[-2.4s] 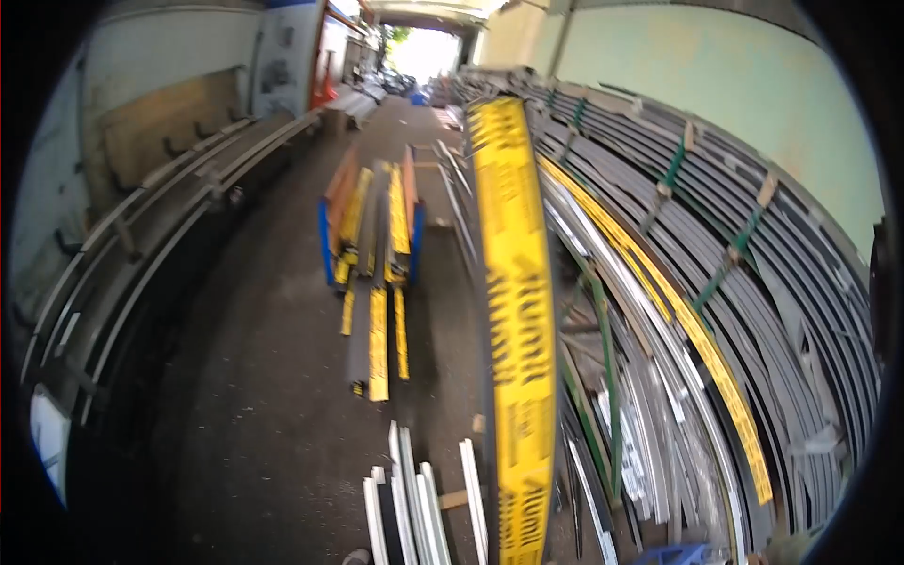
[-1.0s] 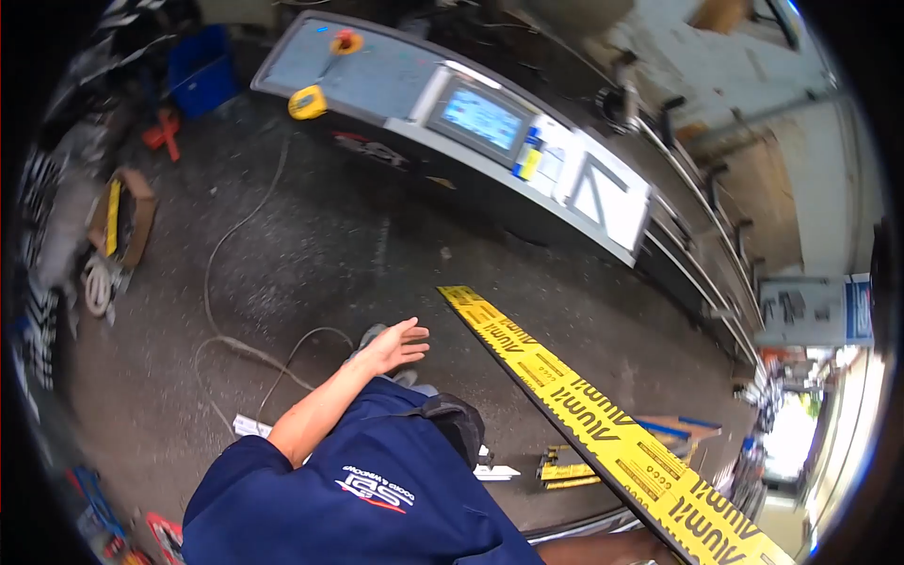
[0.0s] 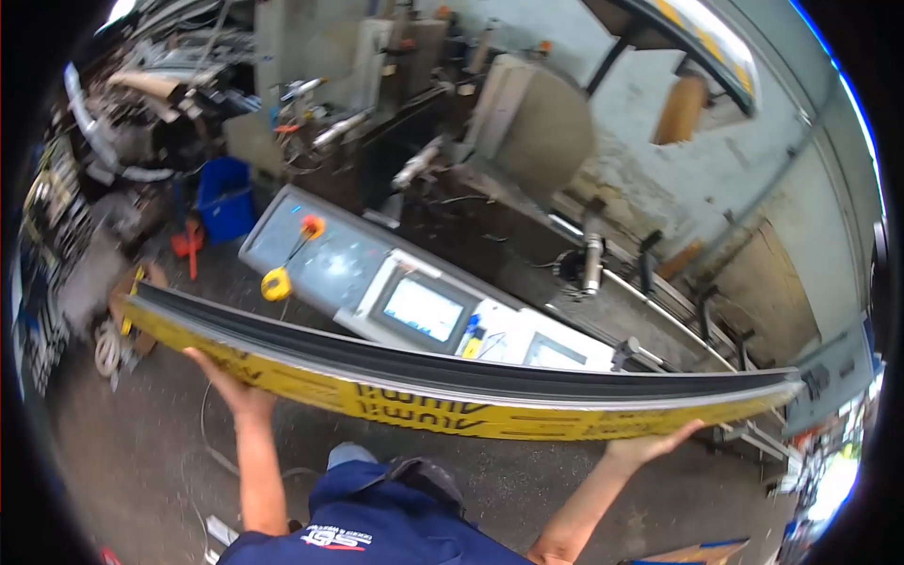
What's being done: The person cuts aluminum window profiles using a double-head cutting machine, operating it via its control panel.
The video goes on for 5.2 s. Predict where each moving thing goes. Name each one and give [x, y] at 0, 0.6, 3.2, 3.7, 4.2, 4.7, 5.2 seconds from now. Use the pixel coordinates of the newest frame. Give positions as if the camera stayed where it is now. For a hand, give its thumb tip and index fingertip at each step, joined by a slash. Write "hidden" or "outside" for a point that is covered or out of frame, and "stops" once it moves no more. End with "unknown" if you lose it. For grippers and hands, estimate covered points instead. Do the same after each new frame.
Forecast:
long aluminum profile with yellow Alumil tape: [431, 397] [490, 188] hidden [498, 158] stops
left hand: [201, 352]/[209, 324] [282, 146]/[320, 131] unknown
right hand: [700, 424]/[695, 390] [600, 232]/[592, 229] unknown

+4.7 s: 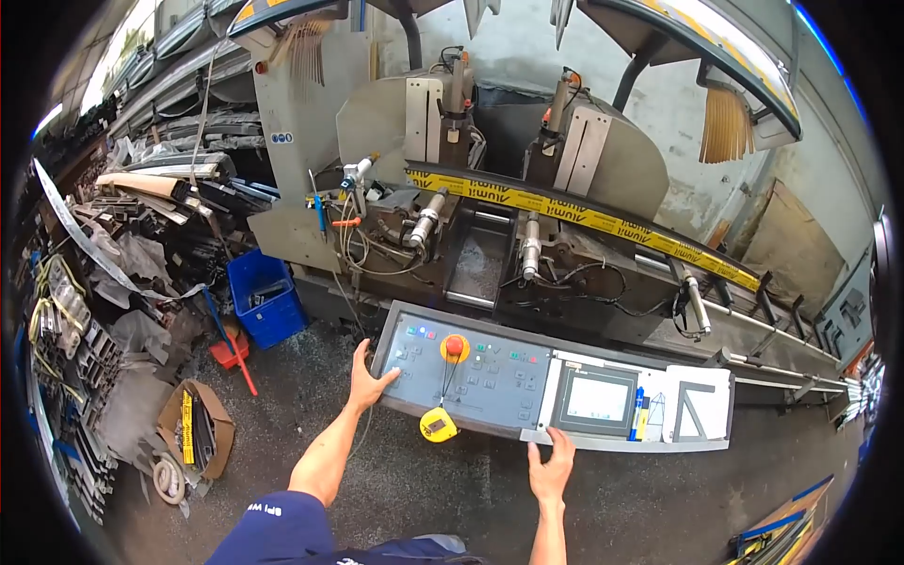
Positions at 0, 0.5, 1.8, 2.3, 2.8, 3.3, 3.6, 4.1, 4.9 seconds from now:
left hand: [397, 373]/[367, 341] [395, 371]/[367, 343] [393, 370]/[376, 348] [401, 374]/[377, 354] [395, 368]/[352, 342] [400, 373]/[373, 316] [388, 364]/[401, 317] stops
right hand: [533, 447]/[550, 432] [500, 438]/[529, 414] [500, 442]/[530, 407] [500, 445]/[531, 407] [500, 444]/[531, 407] [501, 445]/[530, 408] [503, 444]/[531, 407] [506, 443]/[533, 408] [498, 443]/[523, 408]

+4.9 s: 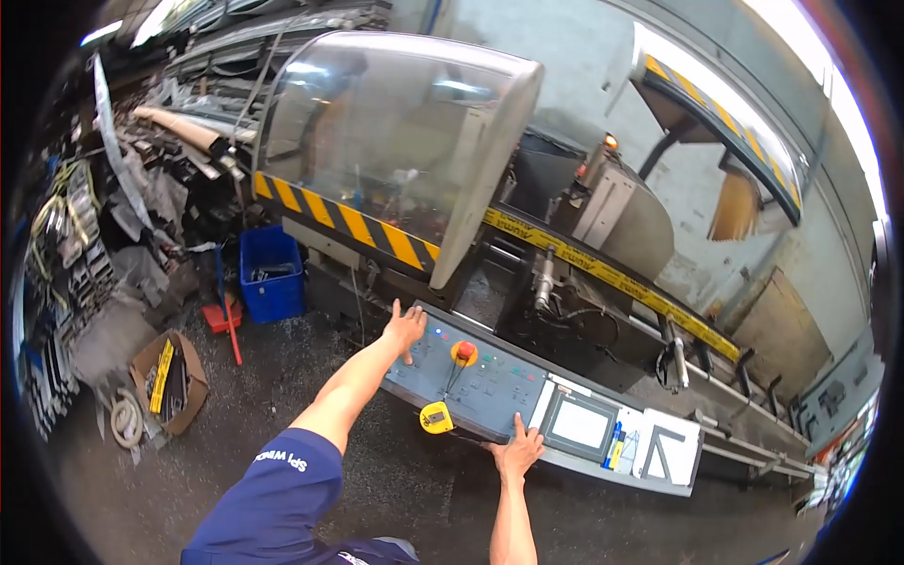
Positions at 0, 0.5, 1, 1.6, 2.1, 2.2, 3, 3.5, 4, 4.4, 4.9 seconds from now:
left hand: [404, 363]/[423, 312] [407, 362]/[423, 311] [410, 347]/[422, 316] [406, 360]/[421, 311] [405, 363]/[425, 310] [405, 364]/[423, 310] [421, 331]/[427, 313] [423, 332]/[429, 311] unknown

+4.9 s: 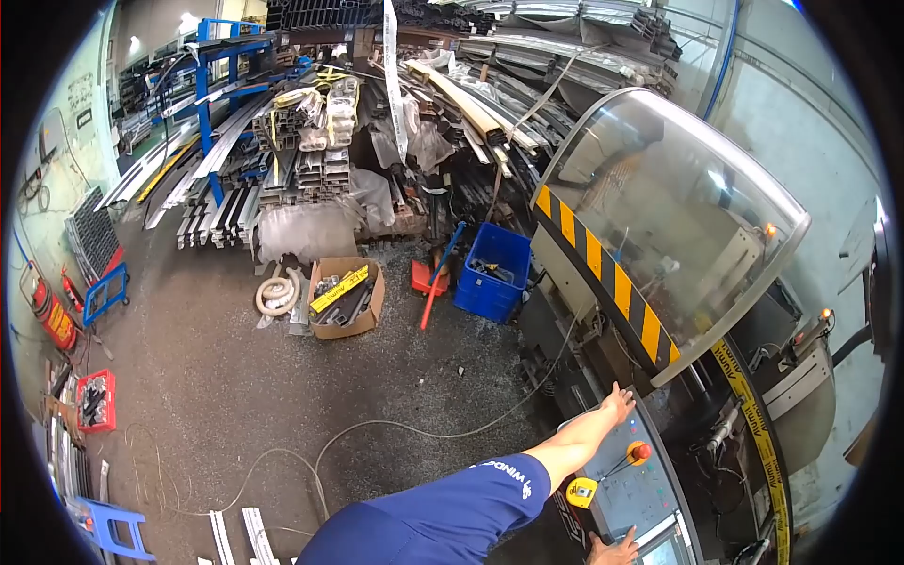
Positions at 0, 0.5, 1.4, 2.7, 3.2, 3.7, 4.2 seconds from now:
right hand: [591, 533]/[632, 528] [594, 538]/[635, 534] [593, 538]/[635, 530] [597, 536]/[635, 529] [589, 513]/[622, 484] stops

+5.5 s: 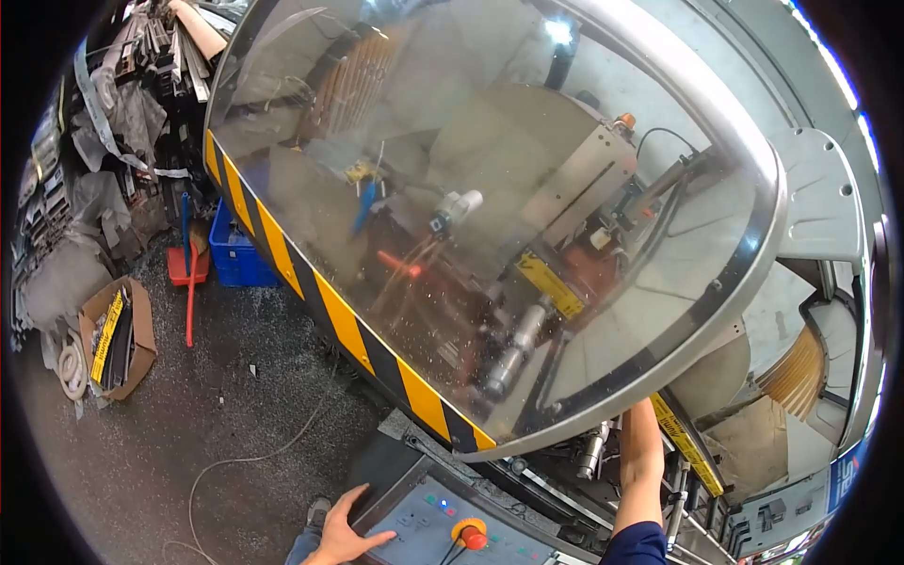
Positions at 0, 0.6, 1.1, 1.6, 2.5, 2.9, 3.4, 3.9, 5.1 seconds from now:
long aluminum profile with yellow Alumil tape: [667, 420] [664, 419] [657, 410] [641, 383] [633, 376] [629, 373] [646, 375] stops
right hand: [606, 383]/[615, 370] [603, 390]/[618, 377] [599, 360]/[619, 344] [594, 331]/[619, 310] unknown

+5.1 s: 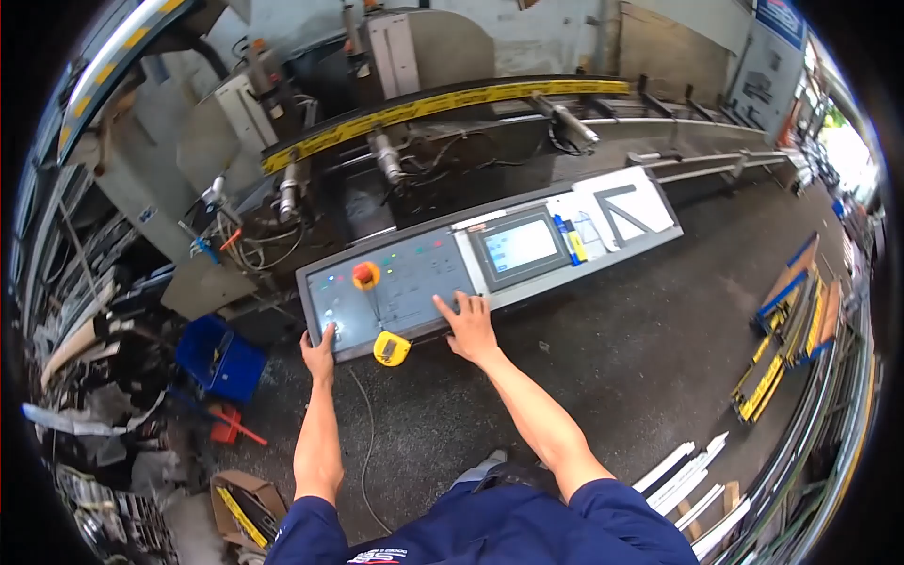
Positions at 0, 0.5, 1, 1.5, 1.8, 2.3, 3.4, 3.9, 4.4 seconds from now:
left hand: [330, 326]/[310, 328] [330, 325]/[326, 324] [320, 323]/[319, 317] [319, 324]/[321, 318] [319, 322]/[316, 317] [330, 325]/[303, 341] [335, 325]/[320, 378] stops
right hand: [452, 336]/[437, 297] [462, 317]/[460, 289] [462, 308]/[467, 289] [459, 300]/[463, 290] [461, 300]/[465, 292] [464, 307]/[463, 288] [453, 331]/[452, 286] [453, 333]/[451, 288] unknown

